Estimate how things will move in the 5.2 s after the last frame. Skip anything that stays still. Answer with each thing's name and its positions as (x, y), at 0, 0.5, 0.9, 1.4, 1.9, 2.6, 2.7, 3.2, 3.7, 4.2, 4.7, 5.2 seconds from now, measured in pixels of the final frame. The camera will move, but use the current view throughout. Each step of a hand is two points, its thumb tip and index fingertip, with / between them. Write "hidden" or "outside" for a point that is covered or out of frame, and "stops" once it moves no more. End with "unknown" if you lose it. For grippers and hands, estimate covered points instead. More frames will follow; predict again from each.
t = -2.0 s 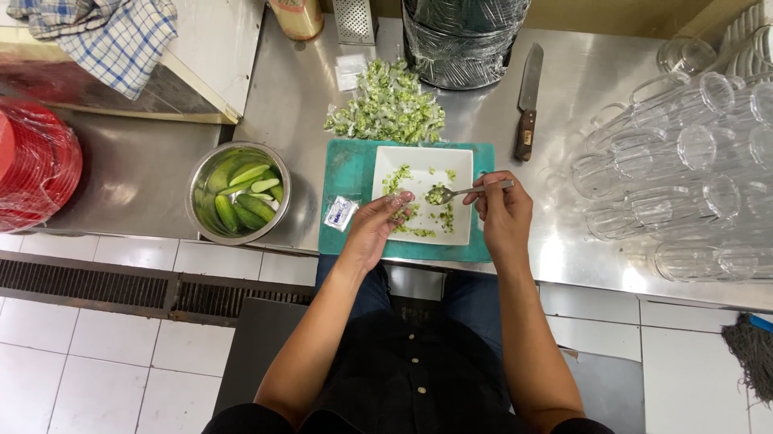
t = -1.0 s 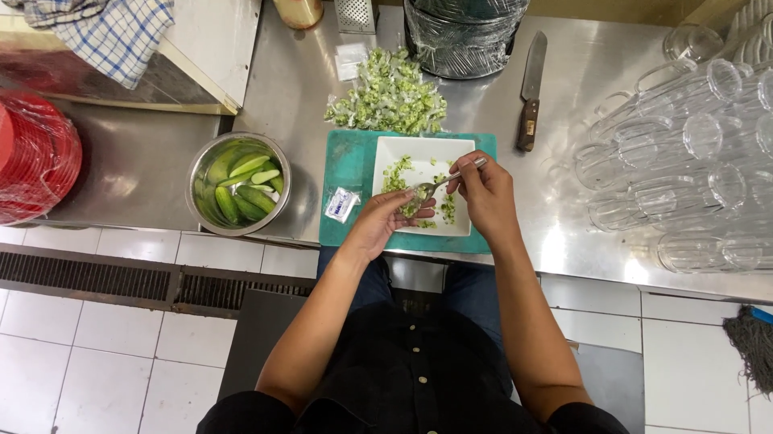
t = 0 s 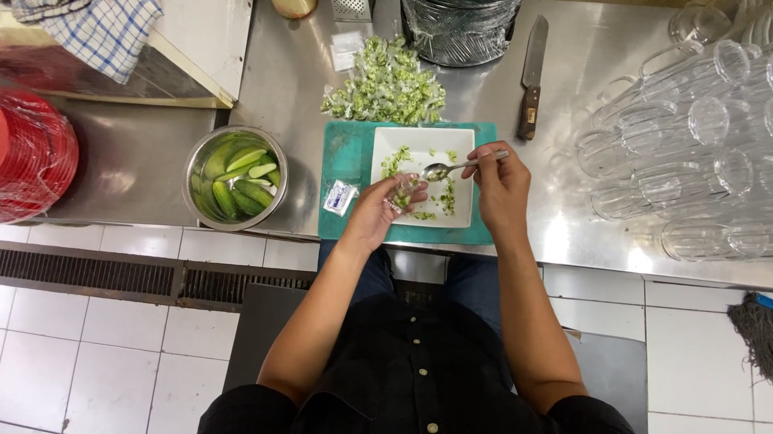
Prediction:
metal spoon: (460, 165) (456, 190) (479, 178) stops
small clear plastic bag: (403, 194) (391, 189) (398, 190) (404, 197) (416, 198) (421, 201) (420, 202) (422, 202) (420, 209) (423, 206) (429, 201) (430, 196)
left hand: (402, 177)/(415, 174) (386, 186)/(391, 171) (395, 180)/(402, 172) (411, 184)/(409, 176) (410, 187)/(412, 188) (419, 191)/(426, 187) (421, 194)/(428, 190) (422, 201)/(427, 195) (422, 198)/(434, 205) (423, 197)/(430, 208) (427, 203)/(424, 228) (426, 194)/(425, 220)
right hand: (483, 148)/(470, 159) (465, 183)/(467, 183) (475, 170)/(482, 158) (432, 174)/(430, 175) (431, 177)/(428, 176) (430, 179)/(428, 167) (428, 184)/(423, 169) (429, 182)/(423, 179) (429, 183)/(423, 183) (427, 178)/(430, 184) (428, 177)/(433, 184) (435, 175)/(430, 174)

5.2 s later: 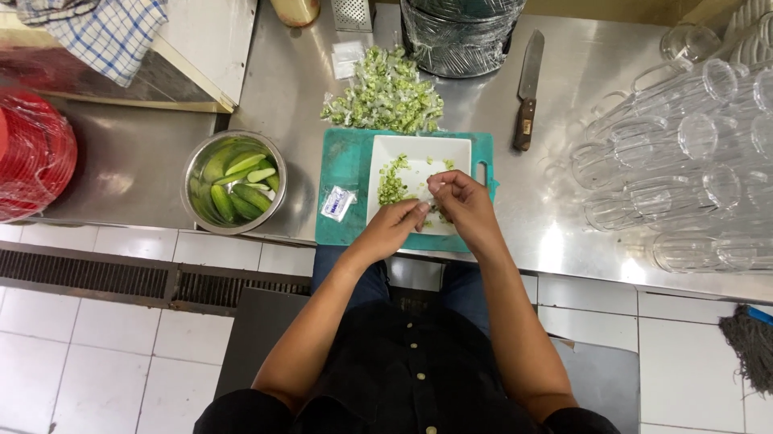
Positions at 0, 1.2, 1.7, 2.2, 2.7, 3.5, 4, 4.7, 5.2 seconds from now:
small clear plastic bag: (428, 206) (451, 193) (433, 206) (408, 204) (416, 190) (402, 199) stops
left hand: (424, 204)/(423, 229) (440, 198)/(440, 221) (429, 209)/(422, 223) (412, 209)/(414, 206) (420, 180)/(426, 172) (410, 220)/(412, 216) (397, 193)/(397, 186) (398, 203)/(400, 199) (405, 195)/(404, 188)
right hand: (433, 186)/(428, 184) (467, 183)/(461, 178) (444, 214)/(446, 222) (419, 197)/(424, 226) (427, 190)/(424, 205) (406, 222)/(405, 221) (407, 188)/(406, 188) (409, 198)/(409, 195) (407, 197)/(411, 193)

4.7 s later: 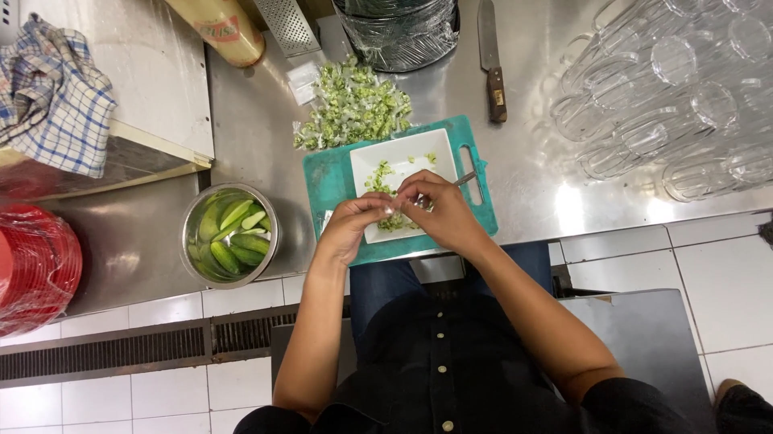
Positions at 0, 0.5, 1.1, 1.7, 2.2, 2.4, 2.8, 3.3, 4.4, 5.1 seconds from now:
small clear plastic bag: (393, 215) (390, 209) (398, 212) (396, 211) (395, 209) (396, 209) (399, 210) (402, 210) (354, 154) (333, 137)
left hand: (390, 213)/(392, 207) (395, 203)/(392, 196) (399, 208)/(395, 202) (398, 204)/(398, 204) (396, 198)/(394, 203) (396, 202)/(400, 194) (394, 203)/(406, 200) (399, 208)/(407, 207) (350, 150)/(351, 146) (343, 154)/(328, 139)
right hand: (398, 207)/(398, 204) (396, 206)/(399, 200) (403, 210)/(406, 208) (400, 208)/(403, 203) (403, 204)/(404, 204) (402, 209)/(403, 210) (402, 204)/(407, 205) (406, 200)/(406, 200) (454, 193)/(446, 193) (450, 199)/(441, 197)

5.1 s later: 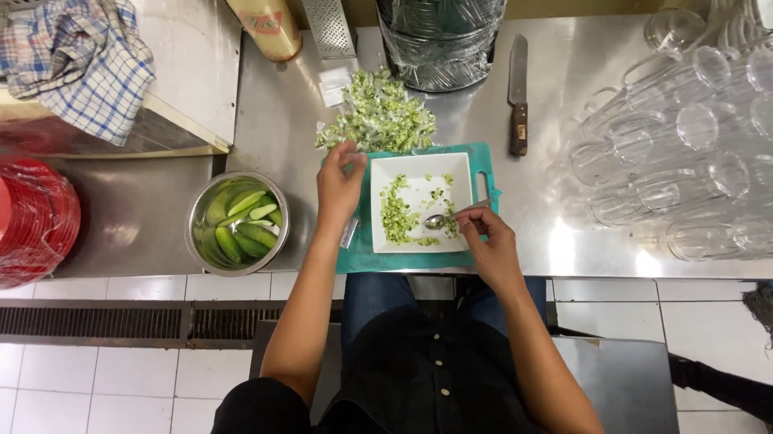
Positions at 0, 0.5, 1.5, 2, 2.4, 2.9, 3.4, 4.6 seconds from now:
small clear plastic bag: hidden (347, 226) (404, 205) (401, 207) (411, 214) (410, 216) (416, 220) (406, 217)
left hand: (365, 159)/(353, 142) (350, 221)/(344, 218) (393, 200)/(401, 192) (377, 199)/(387, 192) (401, 214)/(398, 213) (409, 213)/(414, 211) (410, 214)/(416, 211) (400, 214)/(382, 194)
right hand: (465, 219)/(457, 216) (439, 218)/(434, 217) (403, 214)/(399, 207) (422, 202)/(417, 220) (420, 205)/(429, 207) (414, 217)/(416, 214) (425, 212)/(428, 208) (412, 229)/(416, 208)

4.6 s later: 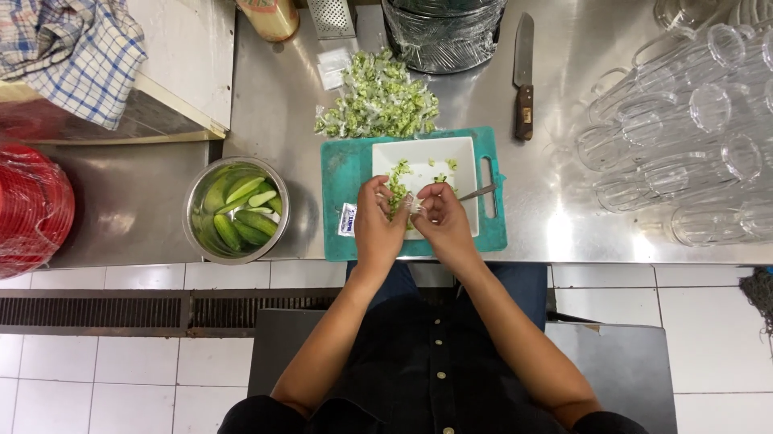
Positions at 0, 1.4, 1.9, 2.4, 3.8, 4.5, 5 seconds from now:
metal spoon: (466, 197) (466, 197) (466, 197) (466, 197) (422, 189) (455, 197) (428, 185)
small clear plastic bag: (409, 205) (418, 211) (415, 206) (420, 211) (364, 197) (368, 194) (372, 196)
left hand: (403, 202)/(385, 181) (413, 210)/(412, 201) (414, 208)/(411, 198) (420, 211)/(423, 198) (353, 193)/(370, 185) (358, 192)/(373, 185) (364, 193)/(376, 187)
right hand: (416, 217)/(420, 196) (428, 200)/(433, 190) (427, 206)/(432, 195) (432, 219)/(402, 211) (441, 183)/(438, 183) (479, 196)/(473, 194) (442, 187)/(436, 184)

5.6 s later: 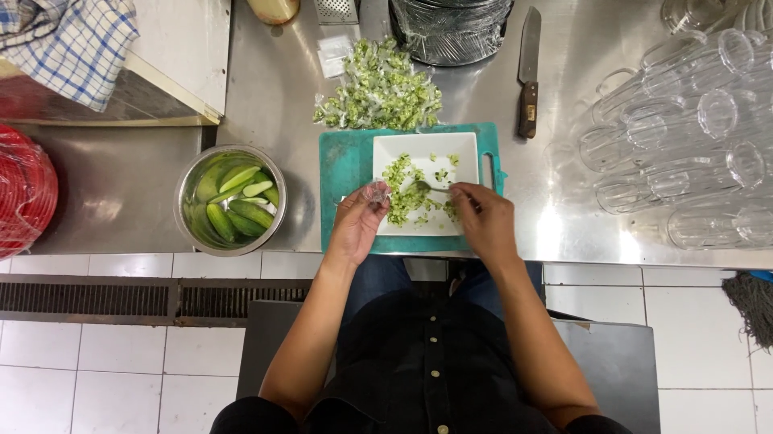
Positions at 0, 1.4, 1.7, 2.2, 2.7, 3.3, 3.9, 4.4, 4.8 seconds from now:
metal spoon: (444, 190) (436, 191) (439, 204) (430, 181) (455, 175) (430, 182) (447, 176) (437, 191) (439, 188)
left hand: (369, 189)/(378, 182) (361, 187)/(374, 183) (354, 185)/(372, 181) (354, 187)/(370, 182) (357, 187)/(373, 182) (361, 186)/(374, 182) stops
right hand: (455, 190)/(451, 187) (450, 191)/(445, 189) (436, 202)/(431, 202) (439, 180)/(436, 180) (471, 177)/(463, 175) (441, 177)/(432, 183) (459, 176)/(452, 175) (445, 196)/(438, 195) (452, 195)/(444, 194)

